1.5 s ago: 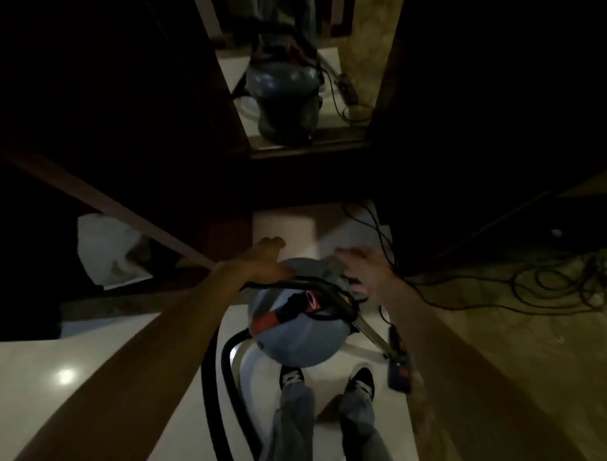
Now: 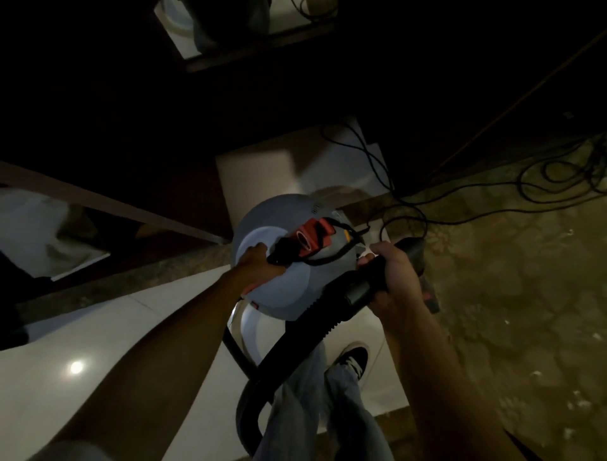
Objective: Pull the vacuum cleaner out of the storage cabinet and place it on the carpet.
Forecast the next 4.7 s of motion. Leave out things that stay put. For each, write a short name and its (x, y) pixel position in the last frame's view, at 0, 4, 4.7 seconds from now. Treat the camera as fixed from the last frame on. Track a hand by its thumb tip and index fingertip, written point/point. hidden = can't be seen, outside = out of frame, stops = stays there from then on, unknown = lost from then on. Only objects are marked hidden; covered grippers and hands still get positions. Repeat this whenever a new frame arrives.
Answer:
grey vacuum canister with red handle: (294, 257) (604, 243) outside
vacuum wand with hose and floor nozzle: (384, 271) outside outside
left hand: (288, 267)/(265, 246) outside outside
right hand: (363, 248)/(369, 251) outside outside

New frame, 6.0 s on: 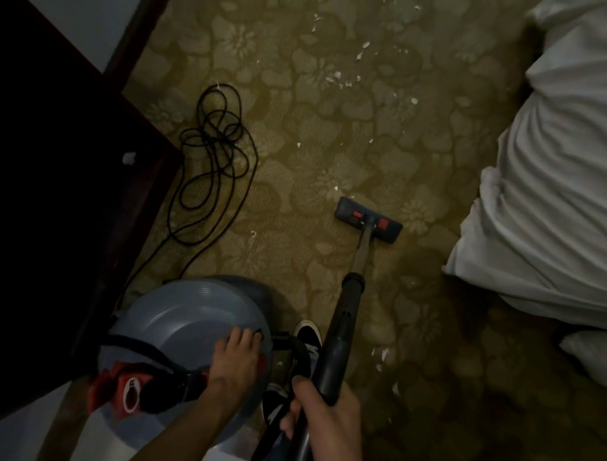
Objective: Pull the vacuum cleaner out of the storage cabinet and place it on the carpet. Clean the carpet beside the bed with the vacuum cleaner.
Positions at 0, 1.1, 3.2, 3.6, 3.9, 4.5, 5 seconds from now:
vacuum wand with hose and floor nozzle: (351, 290) (382, 293) outside outside outside outside outside
left hand: (259, 365)/(253, 336) (374, 379)/(366, 389) outside outside outside outside outside
right hand: (287, 388)/(296, 383) (376, 383)/(357, 401) outside outside outside outside outside

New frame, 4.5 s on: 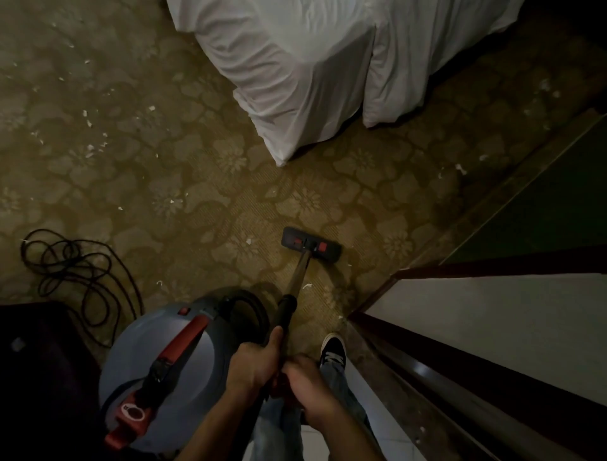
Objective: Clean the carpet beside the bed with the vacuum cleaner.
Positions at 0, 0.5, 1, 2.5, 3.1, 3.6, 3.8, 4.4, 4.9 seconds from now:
vacuum wand with hose and floor nozzle: (287, 304) (296, 307) (294, 364) (335, 299) (344, 296) (320, 344) (308, 363) (297, 425) (278, 414)
left hand: (279, 326)/(273, 361) (288, 329)/(284, 363) (280, 400)/(283, 447) (326, 322)/(311, 353) (335, 316)/(320, 340) (309, 365)/(298, 402) (294, 390)/(282, 426) outside outside
right hand: (278, 367)/(267, 380) (298, 373)/(289, 382) (294, 425)/(287, 452) (322, 348)/(316, 354) (334, 343)/(325, 349) (308, 391)/(297, 400) (294, 411)/(281, 417) outside outside

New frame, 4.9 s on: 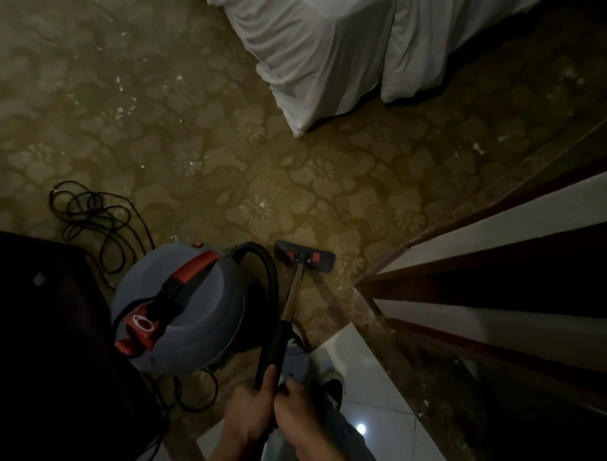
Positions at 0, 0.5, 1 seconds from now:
vacuum wand with hose and floor nozzle: (284, 326) (251, 250) (231, 209)
left hand: (271, 363)/(273, 401) (241, 283)/(250, 317) (225, 240)/(235, 272)
right hand: (273, 387)/(267, 390) (250, 305)/(244, 308) (236, 253)/(229, 254)

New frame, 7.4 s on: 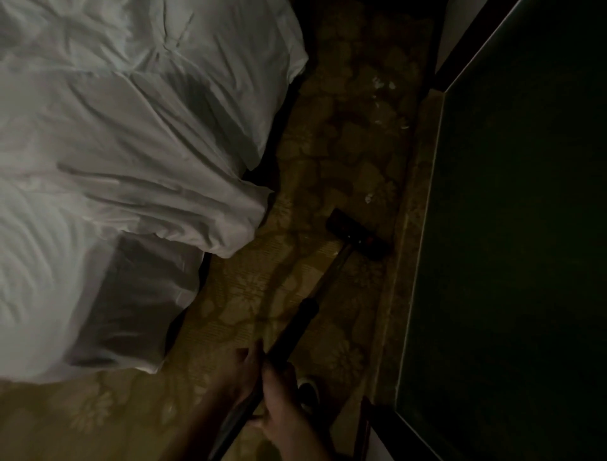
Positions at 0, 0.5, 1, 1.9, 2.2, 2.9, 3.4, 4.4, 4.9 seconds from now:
vacuum wand with hose and floor nozzle: hidden hidden hidden (269, 389) (259, 378) (302, 304) (361, 249) (354, 251) (291, 315)

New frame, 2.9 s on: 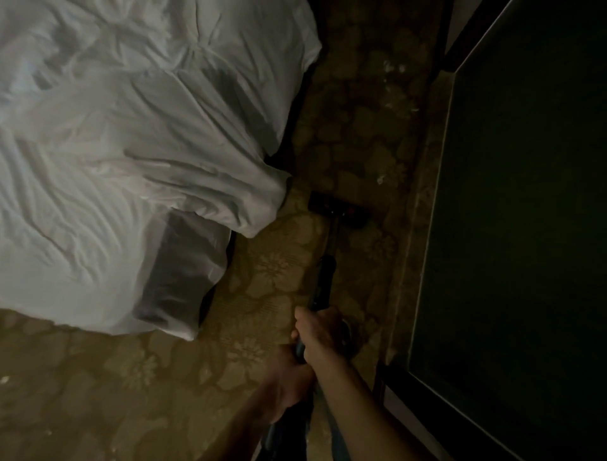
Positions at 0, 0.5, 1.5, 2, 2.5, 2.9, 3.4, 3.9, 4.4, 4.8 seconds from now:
vacuum wand with hose and floor nozzle: (327, 263) (376, 218) (370, 220) (317, 273) (337, 244) (379, 177) (407, 88) (400, 50) (409, 20) outside
left hand: (322, 363)/(320, 363) (367, 299)/(361, 298) (369, 303)/(359, 300) (307, 369)/(300, 360) (322, 339)/(317, 339) (367, 255)/(360, 257) (398, 149)/(386, 156) (394, 105)/(389, 104) (409, 67)/(403, 73) (427, 38)/(420, 46)
right hand: (300, 310)/(306, 314) (346, 255)/(352, 262) (343, 259)/(347, 265) (283, 316)/(290, 324) (307, 285)/(308, 294) (349, 216)/(350, 224) (379, 123)/(377, 131) (378, 84)/(379, 86) (389, 51)/(388, 55) (404, 25)/(406, 22)

